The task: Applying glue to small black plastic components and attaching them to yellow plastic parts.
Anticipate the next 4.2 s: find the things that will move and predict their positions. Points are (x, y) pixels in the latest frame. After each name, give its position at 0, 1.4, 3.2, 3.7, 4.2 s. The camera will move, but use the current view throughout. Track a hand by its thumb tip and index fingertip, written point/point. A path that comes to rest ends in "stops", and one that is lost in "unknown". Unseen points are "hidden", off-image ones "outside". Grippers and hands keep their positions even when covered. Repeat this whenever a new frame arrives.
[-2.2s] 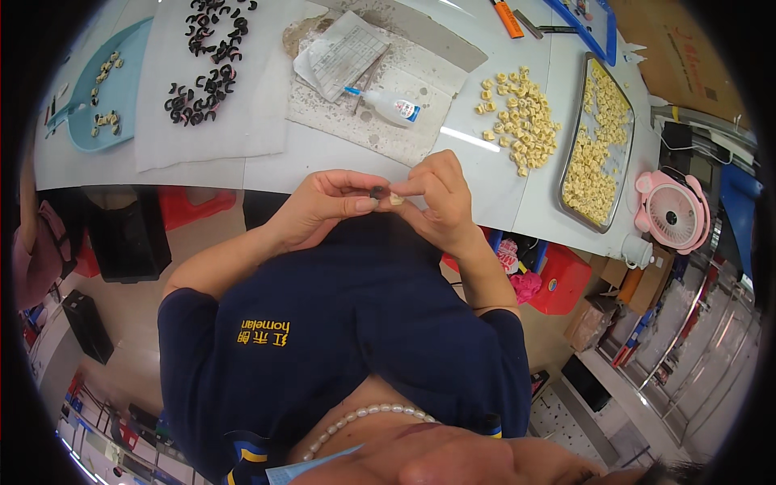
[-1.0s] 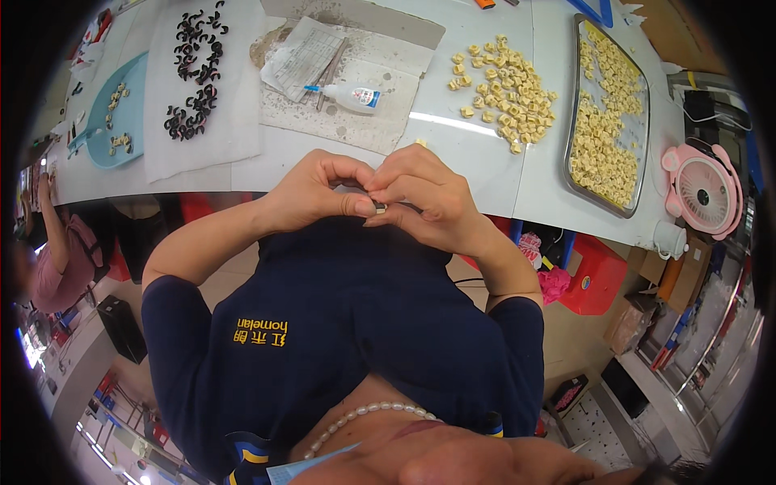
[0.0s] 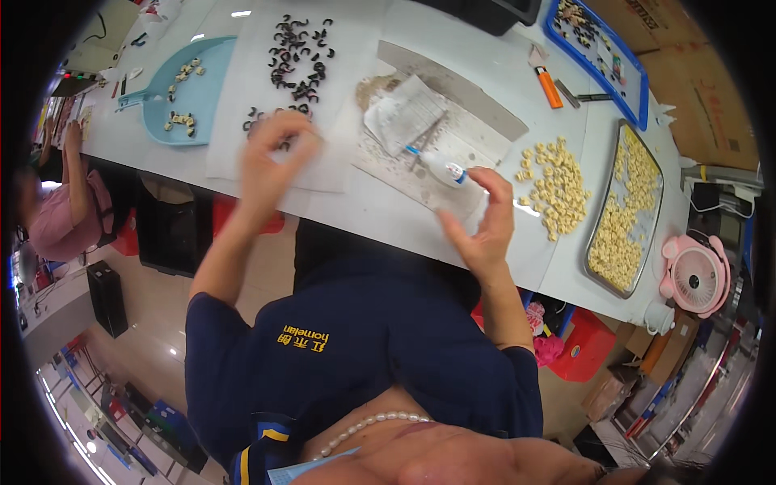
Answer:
white glue bottle with blue nozzle: (443, 169) (482, 270) (448, 168) (450, 144) (450, 144)
small yellow plastic part: (487, 220) (487, 220) (487, 220) (487, 220) (448, 263)
left hand: (314, 143)/(310, 131) (405, 245)/(416, 230) (390, 252)/(403, 231) (390, 247)/(405, 227) (414, 253)/(427, 235)
right hand: (445, 209)/(475, 176) (469, 273)/(483, 262) (450, 185)/(464, 176) (498, 201)/(509, 187) (436, 269)/(449, 244)

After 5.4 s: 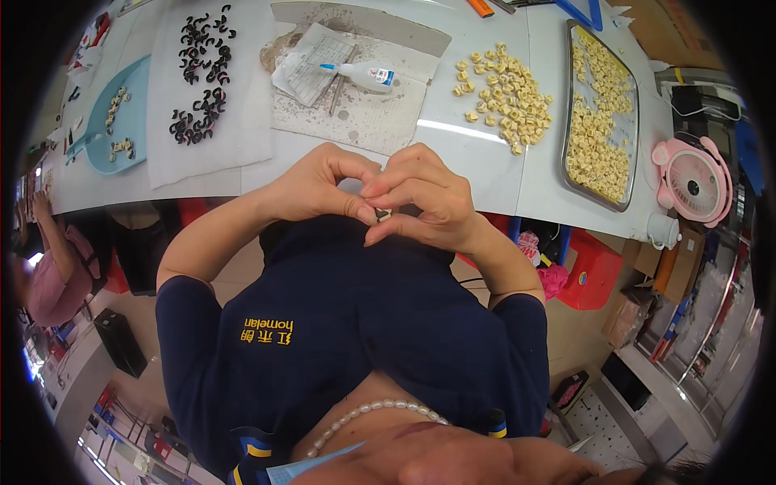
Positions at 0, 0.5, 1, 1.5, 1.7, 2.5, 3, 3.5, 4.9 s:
white glue bottle with blue nozzle: (367, 75) (367, 75) (367, 75) (367, 75) (367, 75) (438, 184) (421, 209) (427, 213) (365, 98)
small black curved plastic piece: (381, 212) (392, 180) (372, 168) hidden hidden hidden hidden hidden hidden
small yellow plastic part: (384, 217) (395, 187) (368, 174) hidden hidden hidden hidden hidden hidden
left hand: (371, 220)/(377, 205) (381, 185)/(402, 183) (356, 164)/(384, 178) (127, 138)/(122, 128) (182, 92)/(182, 81) (341, 189)/(346, 167) (343, 202)/(353, 179) (346, 204)/(354, 181) (338, 185)/(344, 169)
right hand: (373, 241)/(377, 203) (387, 205)/(415, 164) (381, 181)/(392, 151) (384, 132)/(406, 88) (388, 112)/(389, 89) (419, 187)/(435, 174) (403, 206)/(424, 201) (409, 209)/(429, 207) (479, 117)/(485, 109)

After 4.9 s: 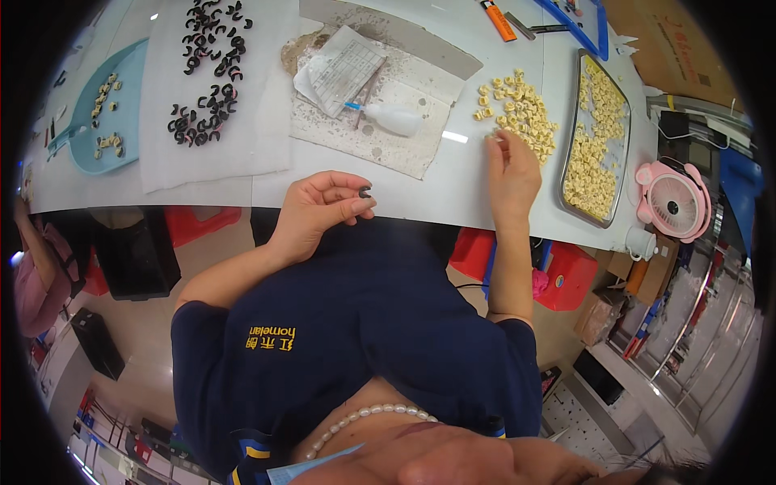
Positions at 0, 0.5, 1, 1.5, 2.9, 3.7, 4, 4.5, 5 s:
small black curved plastic piece: (365, 192) (383, 202) (392, 210) (396, 210) (409, 209) (395, 174) (382, 172) hidden hidden
small yellow plastic part: hidden (458, 199) (430, 221) (414, 218) (436, 210) (414, 187) (391, 183) hidden hidden
left hand: (360, 202)/(365, 185) (378, 215)/(381, 191) (388, 219)/(390, 199) (385, 212)/(391, 204) (413, 223)/(415, 193) (387, 183)/(392, 186) (368, 164)/(387, 177) (119, 124)/(113, 120) (222, 54)/(211, 56)
right hand: (493, 140)/(499, 133) (435, 200)/(448, 185) (404, 223)/(420, 205) (396, 220)/(409, 203) (425, 212)/(421, 203) (398, 194)/(423, 170) (376, 187)/(407, 165) (418, 142)/(434, 121) (413, 119)/(423, 105)

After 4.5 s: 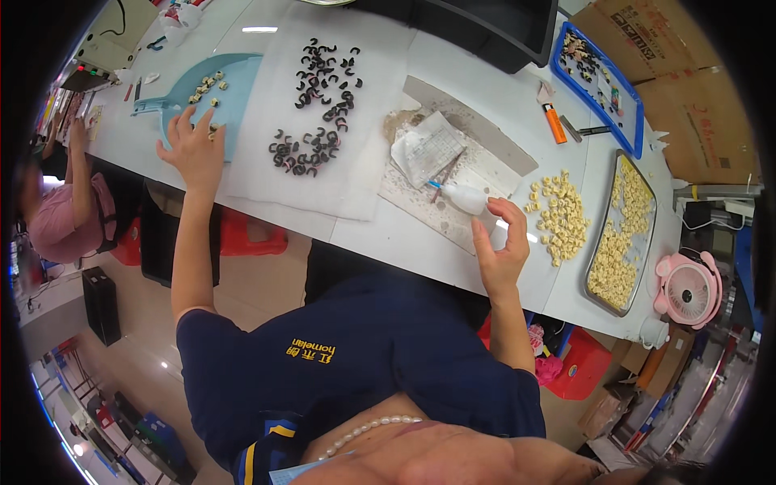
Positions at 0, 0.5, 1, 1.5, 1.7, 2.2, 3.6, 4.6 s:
white glue bottle with blue nozzle: (466, 198) (466, 198) (461, 196) (475, 200) (489, 211) (494, 291) (484, 308) (466, 202)
small black curved plastic piece: hidden hidden hidden hidden hidden (429, 267) (431, 275) (413, 248)
left hand: (221, 122)/(217, 116) (328, 100)/(317, 98) (333, 93)/(325, 81) (334, 83)/(327, 76) (342, 103)/(342, 94) (422, 273)/(430, 259) (424, 284)/(434, 264) (407, 257)/(416, 239)
right hand: (478, 223)/(494, 208) (478, 204)/(488, 193) (459, 206)/(473, 184) (467, 209)/(480, 198) (480, 219)/(486, 211) (485, 293)/(494, 286) (465, 306)/(480, 302) (522, 213)/(530, 208)

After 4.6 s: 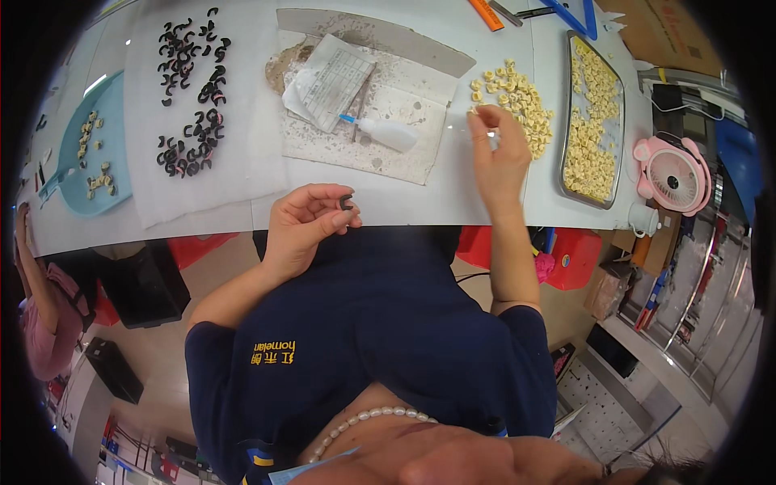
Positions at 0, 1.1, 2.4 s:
small black curved plastic piece: (346, 202) (395, 208) (423, 214)
small yellow plastic part: (473, 112) (398, 212) (419, 219)
left hand: (343, 216)/(347, 190) (384, 213)/(394, 203) (411, 210)/(427, 215)
right hand: (469, 120)/(477, 112) (405, 216)/(405, 199) (423, 227)/(458, 205)

